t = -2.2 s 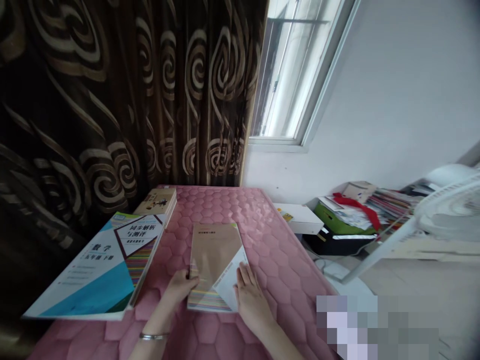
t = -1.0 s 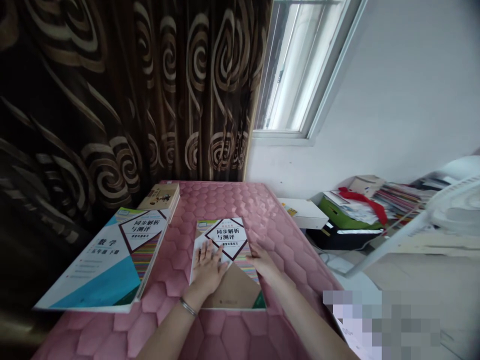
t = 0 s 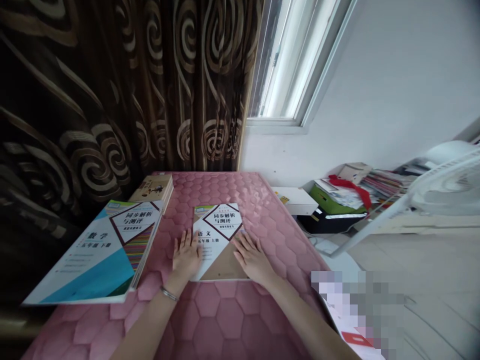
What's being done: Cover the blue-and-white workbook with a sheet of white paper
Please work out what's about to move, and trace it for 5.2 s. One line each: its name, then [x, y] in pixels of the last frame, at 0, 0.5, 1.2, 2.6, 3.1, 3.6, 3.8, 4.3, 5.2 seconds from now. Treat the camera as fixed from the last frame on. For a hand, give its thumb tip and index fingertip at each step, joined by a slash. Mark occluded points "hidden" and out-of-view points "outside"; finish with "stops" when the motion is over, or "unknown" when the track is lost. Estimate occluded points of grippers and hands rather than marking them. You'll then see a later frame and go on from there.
white-and-tan Chinese workbook: [218, 240] [220, 238] [220, 238] [220, 238] [213, 236] [213, 229] [219, 229] [216, 228] [214, 230]
left hand: [198, 246]/[196, 232] [206, 279]/[212, 276] [190, 279]/[196, 281] [192, 270]/[193, 276] [178, 249]/[181, 244] [179, 218]/[180, 214] [192, 207]/[194, 206] [212, 223]/[210, 213] [174, 247]/[180, 243]
right hand: [237, 252]/[233, 239] [215, 282]/[213, 282] [257, 276]/[251, 279] [255, 272]/[255, 277] [232, 221]/[233, 219] [246, 217]/[249, 221] [253, 229]/[257, 237] [252, 236]/[248, 231] [253, 237]/[247, 232]

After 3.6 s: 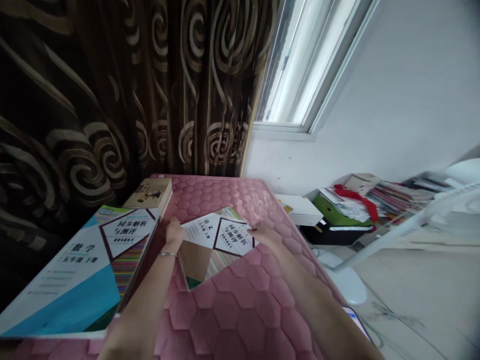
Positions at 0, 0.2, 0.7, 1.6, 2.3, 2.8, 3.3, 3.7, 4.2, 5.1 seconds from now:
left hand: [177, 228]/[178, 223] [191, 215]/[194, 215] [213, 236]/[211, 223] [170, 263]/[176, 257] [178, 261]/[180, 257] [178, 261]/[179, 257] [208, 270]/[210, 269] [198, 269]/[198, 272] [177, 266]/[179, 269] [207, 272]/[208, 257]
right hand: [249, 230]/[253, 234] [258, 244]/[261, 254] [256, 254]/[252, 246] [258, 255]/[251, 247] [266, 255]/[258, 248] [267, 264]/[260, 252] [225, 269]/[221, 267] [230, 270]/[229, 270] [262, 270]/[259, 270] [216, 271]/[220, 252]

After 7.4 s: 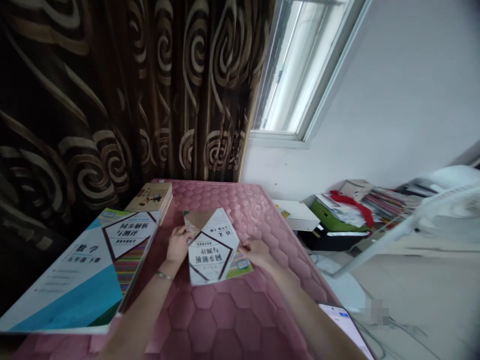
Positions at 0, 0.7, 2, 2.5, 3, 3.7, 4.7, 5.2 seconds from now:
left hand: [190, 239]/[195, 238] [195, 253]/[194, 240] [186, 270]/[189, 266] [189, 274]/[203, 279] [203, 278]/[206, 279] [183, 277]/[194, 270] [191, 277]/[197, 275] [206, 283]/[204, 274]
right hand: [241, 248]/[240, 248] [243, 257]/[236, 247] [243, 268]/[237, 257] [241, 270]/[232, 269] [216, 278]/[215, 276] [251, 279]/[239, 276] [240, 277]/[235, 275] [244, 261]/[241, 260]

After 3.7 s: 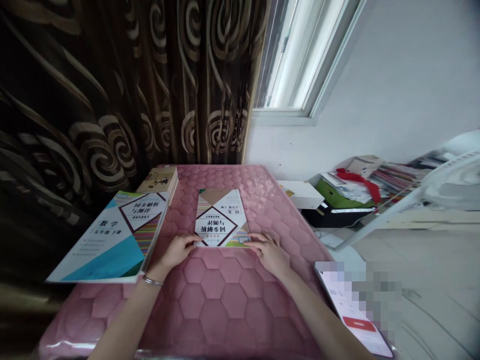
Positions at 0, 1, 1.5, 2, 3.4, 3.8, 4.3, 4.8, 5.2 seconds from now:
left hand: [193, 246]/[202, 240] [200, 246]/[205, 244] [213, 250]/[211, 243] [207, 240]/[212, 238] [207, 240]/[214, 239] [210, 240]/[214, 240] [199, 238]/[205, 239] [184, 238]/[194, 239] [208, 242]/[211, 240]
right hand: [254, 246]/[243, 245] [244, 245]/[239, 244] [247, 232]/[244, 232] [242, 219]/[245, 210] [261, 230]/[254, 228] [226, 240]/[221, 237] [245, 239]/[242, 240] [262, 240]/[256, 239] [241, 240]/[240, 240]

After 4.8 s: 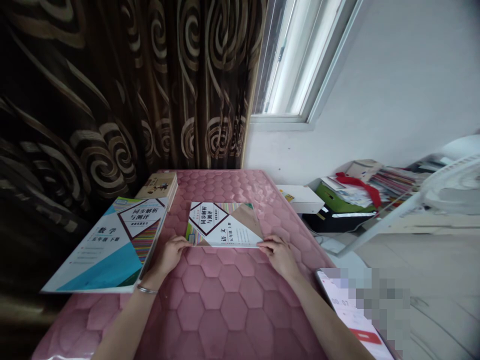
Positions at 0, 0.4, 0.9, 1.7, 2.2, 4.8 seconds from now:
white-and-tan Chinese workbook: [223, 224] [223, 224] [223, 224] [224, 223] [223, 226] [224, 207]
left hand: [184, 244]/[193, 246] [208, 249]/[211, 246] [197, 245]/[202, 245] [204, 248]/[213, 247] [231, 248]/[234, 246] [198, 203]/[197, 208]
right hand: [263, 247]/[257, 246] [241, 247]/[240, 247] [245, 246]/[243, 246] [262, 240]/[252, 244] [232, 209]/[230, 205] [252, 206]/[248, 210]

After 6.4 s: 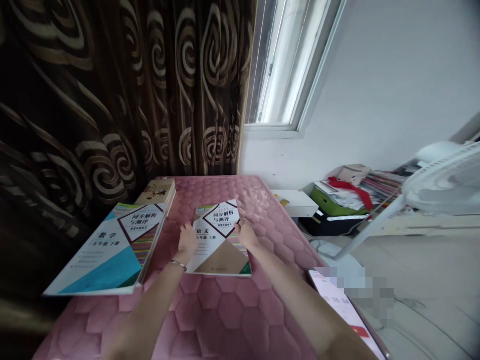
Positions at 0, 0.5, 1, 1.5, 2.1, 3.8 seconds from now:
white-and-tan Chinese workbook: [218, 238] [219, 238] [219, 239] [219, 240] [119, 242] [228, 240]
blue-and-white math workbook: [115, 246] [115, 246] [115, 246] [115, 246] [115, 246] [231, 276]
left hand: [193, 230]/[193, 224] [213, 257]/[218, 244] [195, 251]/[200, 243] [192, 241]/[199, 237] [86, 243]/[88, 229] [209, 240]/[207, 246]
right hand: [237, 222]/[237, 223] [238, 261]/[232, 246] [248, 250]/[243, 246] unknown

